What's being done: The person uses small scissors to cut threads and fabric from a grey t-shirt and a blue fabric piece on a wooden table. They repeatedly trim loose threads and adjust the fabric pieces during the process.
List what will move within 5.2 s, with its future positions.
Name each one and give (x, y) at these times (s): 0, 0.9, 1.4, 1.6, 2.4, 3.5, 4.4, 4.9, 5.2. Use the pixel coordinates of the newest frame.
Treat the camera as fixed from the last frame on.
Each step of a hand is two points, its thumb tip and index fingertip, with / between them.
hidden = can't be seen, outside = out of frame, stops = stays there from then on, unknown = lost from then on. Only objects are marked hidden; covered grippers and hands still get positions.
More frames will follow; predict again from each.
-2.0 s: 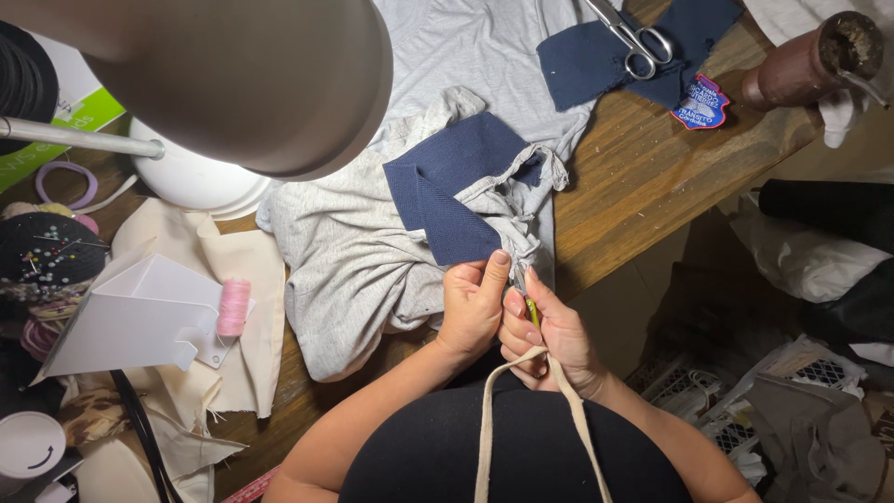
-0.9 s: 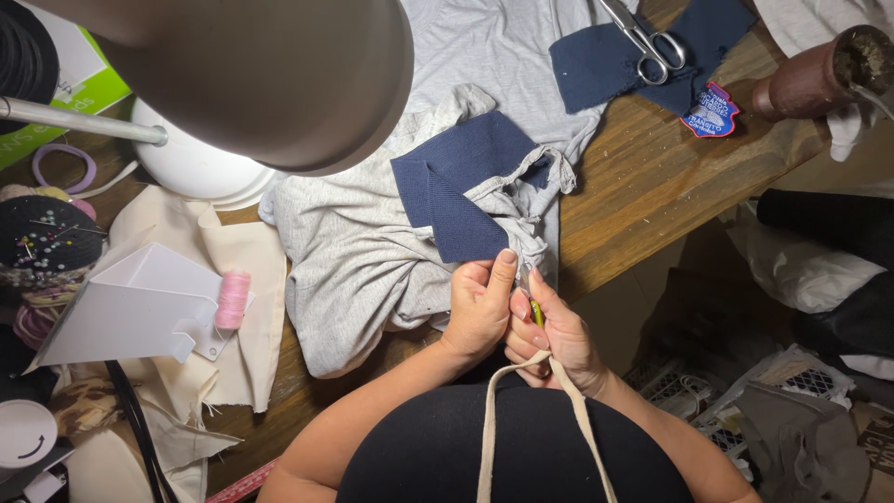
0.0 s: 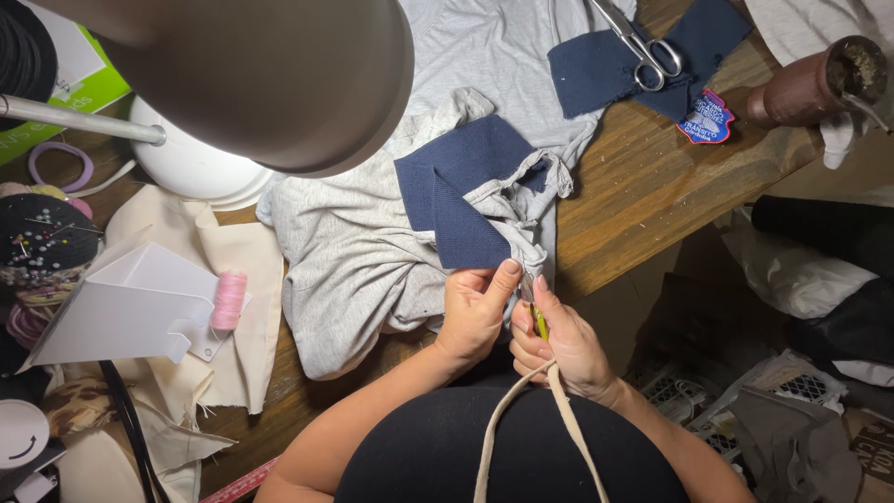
yellow thread snips: (536, 314) (533, 307) (536, 311) (537, 310) (576, 298) (544, 285) (538, 277) (546, 261) (566, 279)
left hand: (506, 267)/(516, 272) (503, 262)/(514, 266) (511, 260)/(522, 266) (510, 263)/(521, 268) (505, 269)/(518, 274) (495, 276)/(496, 277) (493, 284)/(494, 286) (504, 290)/(504, 285) (502, 277)/(508, 277)
right hand: (543, 277)/(519, 327) (539, 275)/(511, 320) (541, 277)/(528, 331) (543, 275)/(526, 327) (560, 295)/(546, 307) (517, 277)/(520, 276) (514, 282)/(517, 283) (522, 271)/(521, 271) (545, 272)/(547, 259)

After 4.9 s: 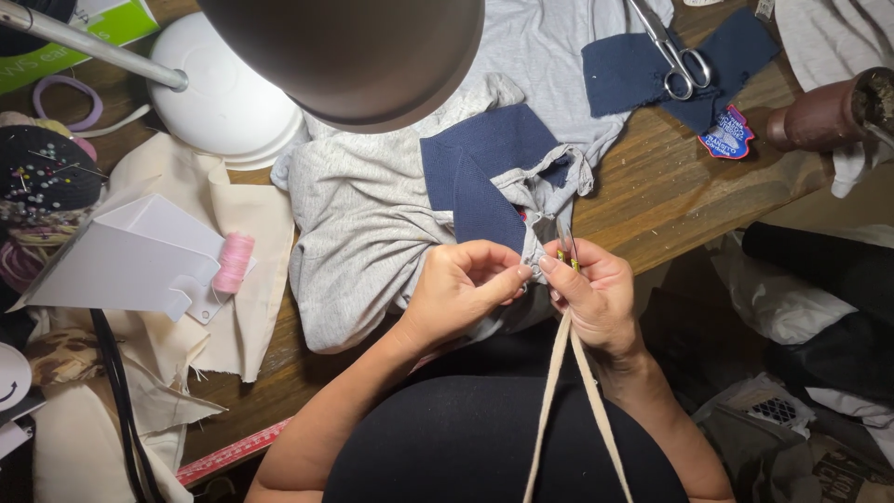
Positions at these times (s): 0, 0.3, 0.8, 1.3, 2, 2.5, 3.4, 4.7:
yellow thread snips: (567, 251) (590, 270) (576, 258) (569, 265) (560, 315) stops
left hand: (525, 275)/(525, 270) (522, 263)/(527, 264) (535, 284)/(527, 264) (523, 273)/(527, 269) (540, 268)/(543, 266) (543, 263)/(546, 258) (547, 264)/(547, 257) (552, 271)/(550, 264)
right hand: (542, 259)/(540, 259) (570, 260)/(572, 248) (540, 260)/(549, 248) (537, 269)/(543, 259) (574, 290)/(533, 312) (576, 285)/(538, 308) (575, 285)/(539, 308) (565, 284)/(547, 315)

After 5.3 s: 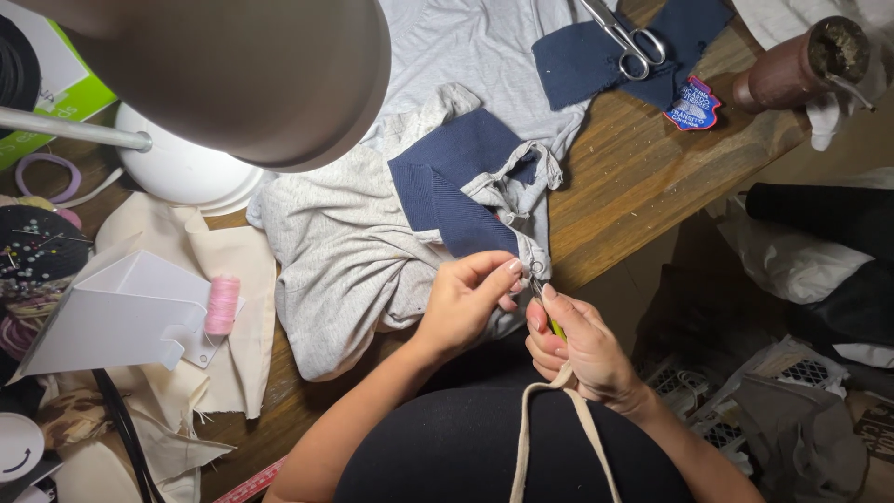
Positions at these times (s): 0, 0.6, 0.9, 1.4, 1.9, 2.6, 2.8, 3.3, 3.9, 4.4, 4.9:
yellow thread snips: (550, 319) (552, 311) (574, 299) (609, 281) stops
brown mate cup with metal straw: (802, 68) (802, 68) (802, 68) (802, 68) (877, 59) outside outside outside outside (816, 81) (791, 72)
blue and red embroidered patch: (693, 105) (693, 105) (693, 105) (693, 105) (693, 105) (693, 105) (702, 101) (706, 114) (291, 241) (186, 236) (186, 236)
left hand: (518, 265)/(525, 269) (524, 263)/(532, 263) (537, 280)/(508, 253) (568, 232)/(524, 229) (559, 211)/(561, 210) (640, 190)/(644, 164) (742, 125)/(757, 93) (695, 150)/(731, 112) (315, 266)/(339, 271) (293, 277)/(292, 261) (581, 235)/(536, 224)
right hand: (548, 286)/(533, 325) (545, 282)/(534, 321) (520, 324)/(518, 326) (812, 125)/(881, 96) (854, 82)/outside outside outside outside outside (804, 89)/(854, 65) (769, 77)/(850, 50)

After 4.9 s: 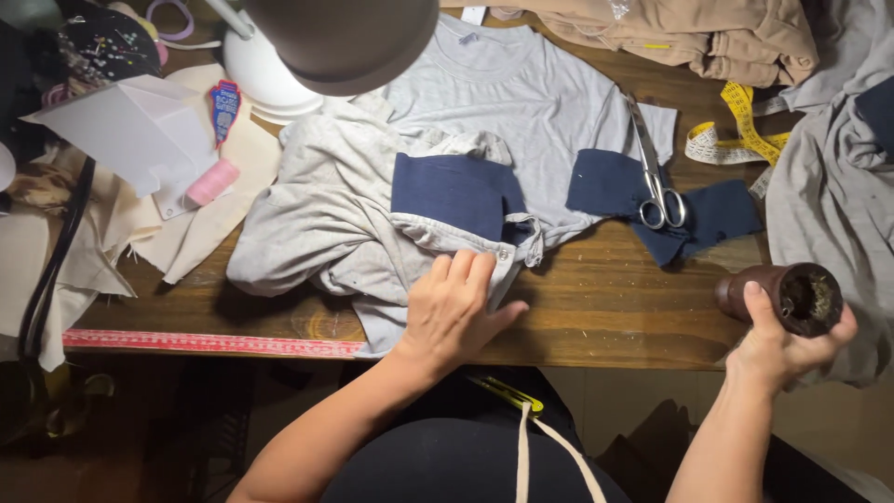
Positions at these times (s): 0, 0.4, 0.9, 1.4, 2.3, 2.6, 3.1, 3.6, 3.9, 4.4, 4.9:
yellow thread snips: (508, 394) (508, 394) (537, 395) (530, 303) (541, 337) (549, 333) (505, 351) (500, 342) (494, 357) (491, 353) (481, 356)
left hand: (518, 306)/(484, 269) (476, 265)/(478, 264) (438, 255)/(447, 253) (444, 269)/(449, 269) (472, 265)/(471, 265) (472, 260)/(472, 263) (480, 265)/(481, 265) stops
right hand: (756, 287)/(832, 302) (610, 404)/(609, 393) (516, 409)/(530, 372) (469, 272)/(482, 282) (487, 269)/(504, 314) (490, 266)/(510, 306) (488, 317)/(486, 298) (485, 305)/(466, 319) (502, 306)/(467, 324) (491, 293)/(474, 316) (488, 293)/(470, 318)

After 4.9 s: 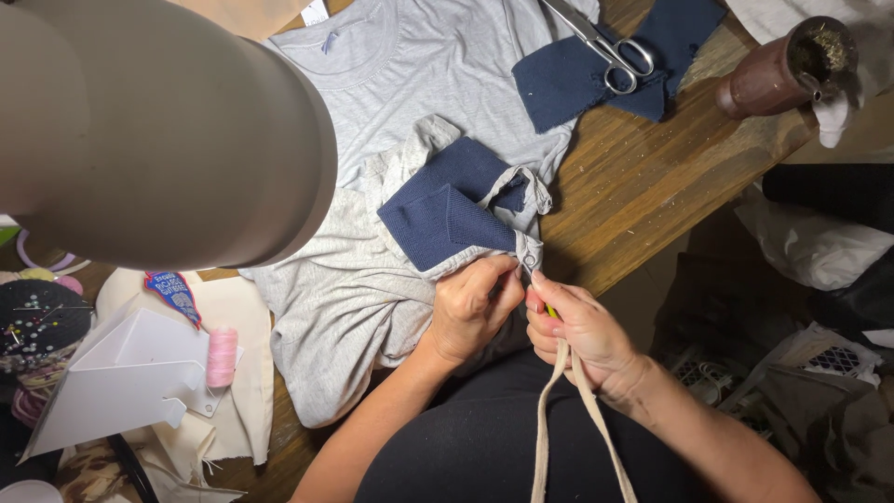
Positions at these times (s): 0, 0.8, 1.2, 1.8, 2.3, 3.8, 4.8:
yellow thread snips: (546, 303) (548, 301) (548, 300) (575, 263) (554, 299) (567, 279) (557, 316)
left hand: (513, 267)/(519, 264) (516, 271)/(522, 270) (522, 277)/(526, 274) (518, 278)/(520, 278) (515, 290)/(506, 283) (523, 294)/(508, 284) (533, 282)/(530, 282)
right hand: (532, 273)/(533, 307) (536, 272)/(538, 307) (540, 264)/(537, 302) (528, 267)/(529, 268) (521, 278)/(527, 289) (534, 275)/(538, 288) (561, 286)/(533, 329)

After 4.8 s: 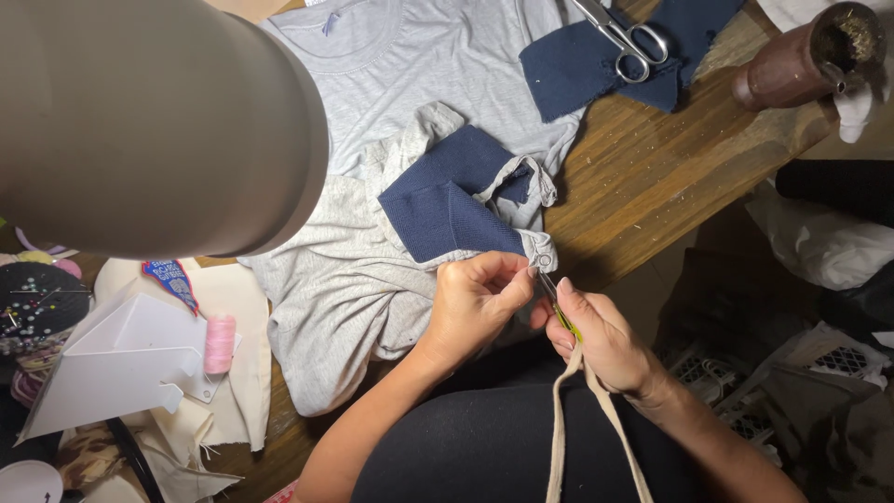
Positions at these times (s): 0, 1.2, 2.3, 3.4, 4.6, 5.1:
yellow thread snips: (560, 310) (556, 308) (558, 306) (556, 269) (556, 317) (553, 315)
left hand: (536, 275)/(533, 274) (536, 271)/(533, 276) (533, 274)/(537, 280) (504, 287)/(496, 277) (518, 273)/(518, 280) (522, 271)/(522, 280)
right hand: (565, 280)/(535, 322) (551, 266)/(534, 313) (560, 266)/(540, 317) (514, 272)/(522, 254) (562, 285)/(530, 318) (555, 280)/(532, 314)

